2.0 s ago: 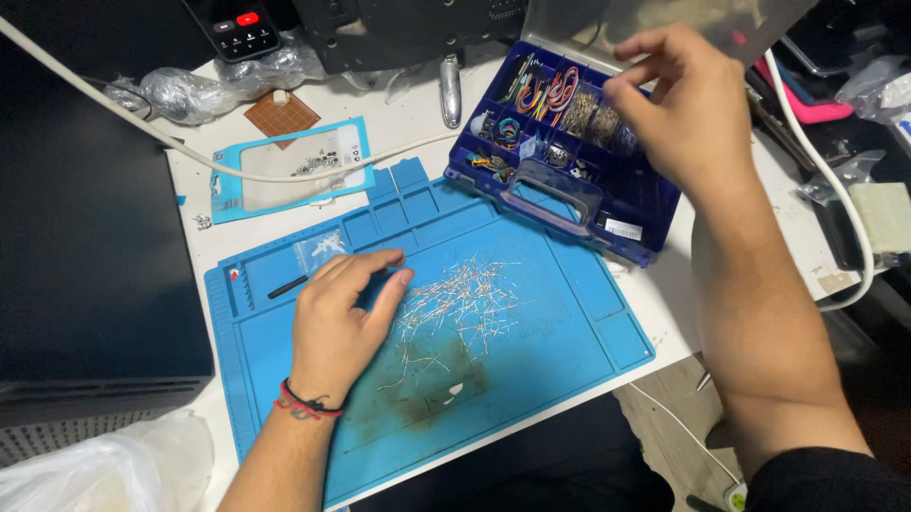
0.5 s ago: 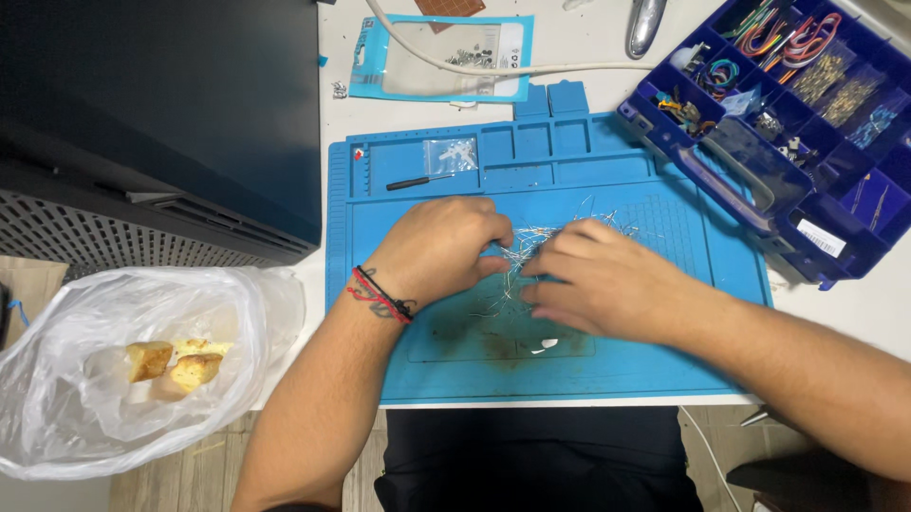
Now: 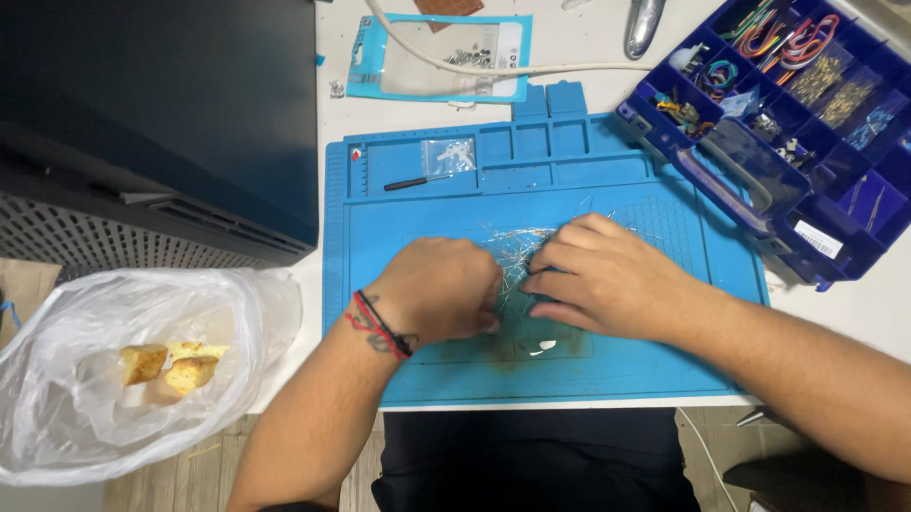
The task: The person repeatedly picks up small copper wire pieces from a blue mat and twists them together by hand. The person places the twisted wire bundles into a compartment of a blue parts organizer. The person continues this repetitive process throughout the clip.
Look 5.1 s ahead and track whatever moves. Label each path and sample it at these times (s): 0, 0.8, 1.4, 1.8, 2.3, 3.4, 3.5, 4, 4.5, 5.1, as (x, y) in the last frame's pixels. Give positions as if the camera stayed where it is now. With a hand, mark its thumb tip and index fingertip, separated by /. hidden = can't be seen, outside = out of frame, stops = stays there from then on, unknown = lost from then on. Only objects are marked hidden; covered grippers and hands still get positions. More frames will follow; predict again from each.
small thin wire piece: hidden (567, 235) (577, 247) (579, 243) (587, 233) stops
left hand: (490, 323)/(474, 305) (557, 247)/(540, 253) (574, 246)/(567, 254) (576, 242)/(569, 249) (582, 235)/(581, 238) (580, 237)/(583, 229) (579, 235)/(582, 225) (577, 238)/(572, 223) (578, 227)/(565, 230) (575, 230)/(566, 237)
right hand: (527, 312)/(537, 290) (570, 238)/(567, 230) (575, 249)/(581, 242) (579, 243)/(585, 240) (586, 230)/(590, 227) (583, 221)/(590, 220) (584, 221)/(592, 219) (585, 220)/(592, 219) (585, 223)/(593, 219) (583, 227)/(590, 227)

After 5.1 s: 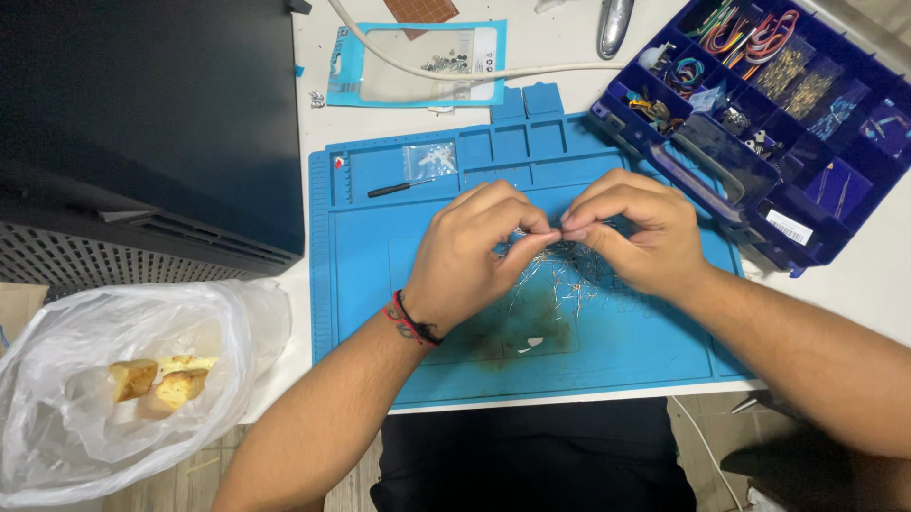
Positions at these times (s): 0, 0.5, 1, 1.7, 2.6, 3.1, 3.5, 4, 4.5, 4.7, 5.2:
left hand: (552, 230)/(543, 237) (526, 242)/(528, 224) (506, 265)/(497, 259) (498, 257)/(501, 264) (533, 224)/(543, 216) (545, 232)/(540, 201) (555, 245)/(545, 226) (555, 234)/(552, 224) (555, 228)/(553, 221) (556, 228)/(553, 218) (548, 224)/(547, 219)
right hand: (560, 226)/(568, 227) (574, 209)/(580, 208) (573, 203)/(575, 196) (568, 205)/(570, 197) (558, 221)/(559, 215) (554, 229)/(554, 224) (566, 219)/(567, 215) (570, 214)/(575, 212) stops

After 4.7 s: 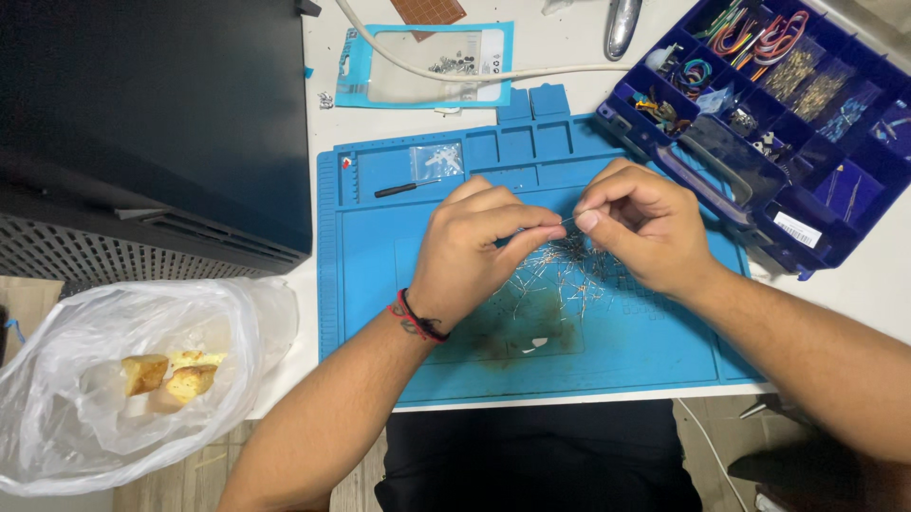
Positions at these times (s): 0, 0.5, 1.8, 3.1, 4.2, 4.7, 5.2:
small thin wire piece: (568, 219) (564, 216) (556, 218) (582, 203) hidden hidden hidden
left hand: (561, 229)/(557, 219) (552, 225)/(551, 221) (548, 222)/(550, 217) (558, 234)/(560, 209) (514, 240)/(504, 231) (537, 258)/(529, 252) (539, 248)/(524, 247)
right hand: (576, 214)/(580, 210) (573, 217)/(580, 213) (561, 221)/(558, 211) (591, 202)/(592, 198) (864, 32)/(862, 39) (574, 222)/(590, 227) (558, 258)/(564, 242)

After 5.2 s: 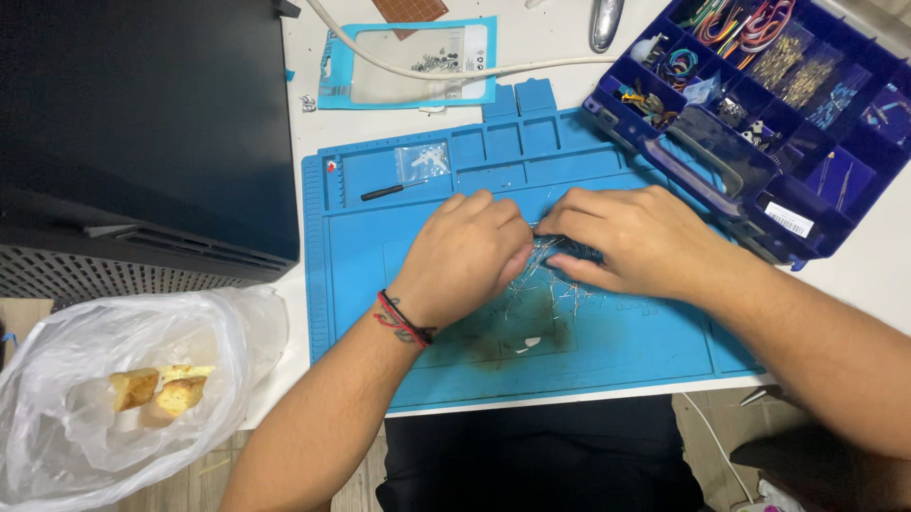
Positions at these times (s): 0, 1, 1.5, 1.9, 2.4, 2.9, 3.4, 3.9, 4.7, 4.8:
small thin wire piece: hidden (547, 230) (550, 232) (552, 229) (563, 235) (566, 240) (560, 242) (561, 244) hidden hidden
left hand: (530, 245)/(515, 245) (536, 235)/(533, 231) (537, 235)/(541, 235) (538, 232)/(544, 225) (545, 233)/(554, 231) (550, 241)/(555, 238) (555, 244)/(553, 234) (554, 243)/(554, 240) (535, 235)/(518, 224) (533, 237)/(516, 225)
right hand: (549, 255)/(555, 239) (550, 229)/(545, 235) (552, 224)/(550, 235) (556, 219)/(553, 231) (568, 226)/(568, 231) (569, 230)/(574, 236) (568, 231)/(568, 237) (565, 236)/(564, 242) (821, 22)/(806, 17) (854, 23)/(871, 14)

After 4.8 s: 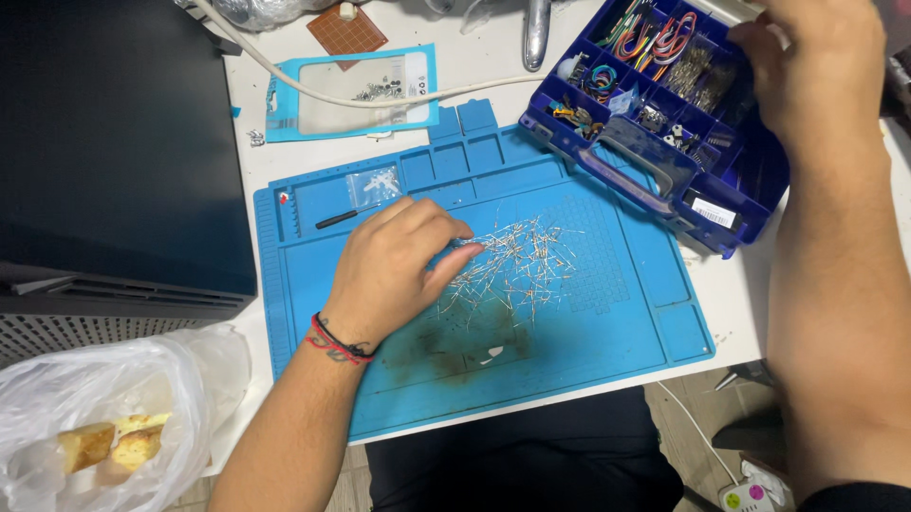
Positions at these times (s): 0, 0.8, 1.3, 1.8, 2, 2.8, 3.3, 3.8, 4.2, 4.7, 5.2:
small thin wire piece: hidden hidden hidden (489, 249) (493, 245) (500, 242) (501, 248) (505, 250) (503, 247) (509, 256) (510, 259)
left hand: (480, 251)/(463, 241) (472, 282)/(465, 262) (476, 292)/(474, 261) (483, 251)/(481, 248) (486, 248)/(484, 246) (487, 249)/(492, 237) (487, 244)/(490, 242) (491, 248)/(496, 246) (492, 250)/(492, 244) (493, 255)/(499, 259) (491, 260)/(497, 262)
right hand: (749, 32)/(760, 25) (505, 263)/(490, 247) (487, 265)/(499, 259) (491, 255)/(489, 239) (494, 248)/(490, 230) (504, 235)/(506, 234) (506, 243)/(511, 243) (510, 245)/(514, 245) (506, 241)/(514, 243) (510, 244)/(515, 247) (512, 251)/(519, 249)

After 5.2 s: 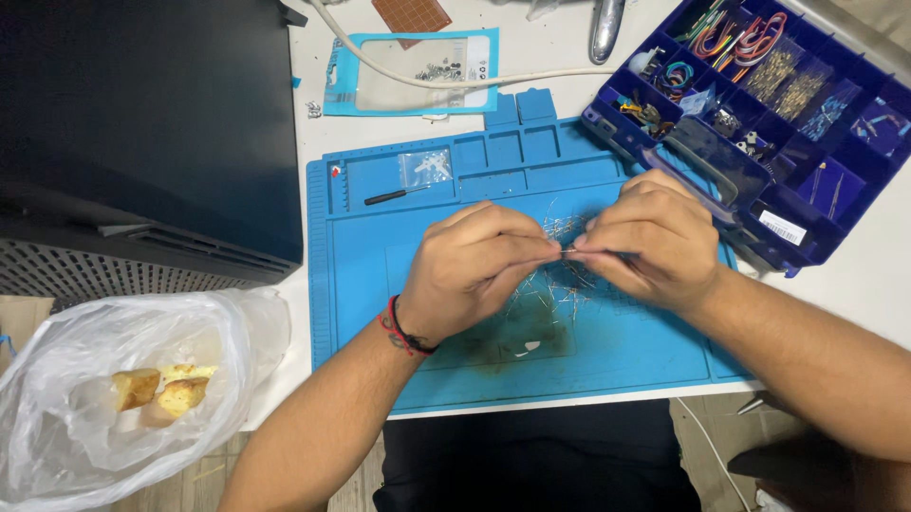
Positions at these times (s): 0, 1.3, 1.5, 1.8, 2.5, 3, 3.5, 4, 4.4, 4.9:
left hand: (550, 252)/(556, 254) (562, 255)/(567, 250) (562, 256)/(569, 251) (562, 257)/(569, 253) (551, 246)/(557, 249) (544, 238)/(537, 209) (494, 222)/(526, 207) (477, 233)/(457, 236) (483, 238)/(463, 255) (480, 233)/(476, 233)
right hand: (570, 244)/(577, 243) (569, 244)/(575, 239) (564, 245)/(570, 247) (566, 246)/(572, 248) (571, 233)/(573, 233) (845, 50)/(796, 51) (876, 50)/(868, 62) (691, 148)/(667, 149) (583, 214)/(567, 220) (564, 230)/(548, 229)

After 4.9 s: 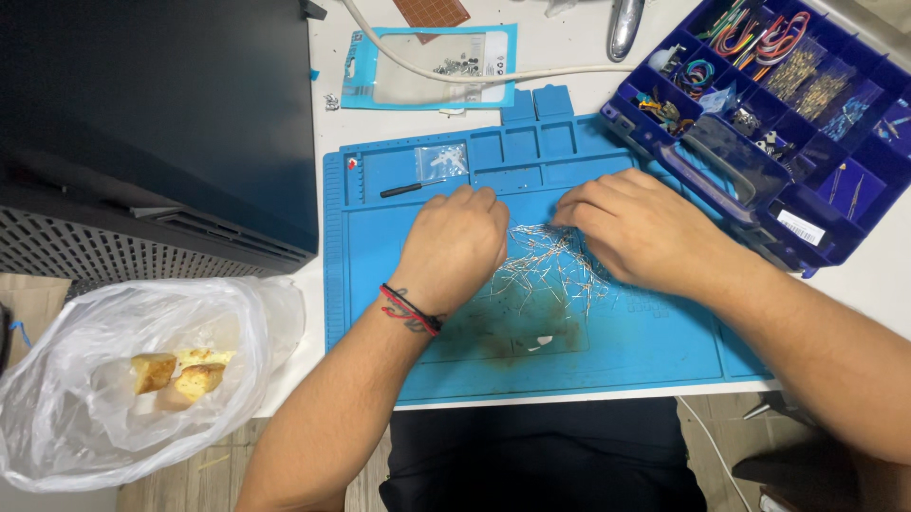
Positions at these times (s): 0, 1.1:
left hand: (495, 226)/(492, 226) (556, 231)/(557, 222)

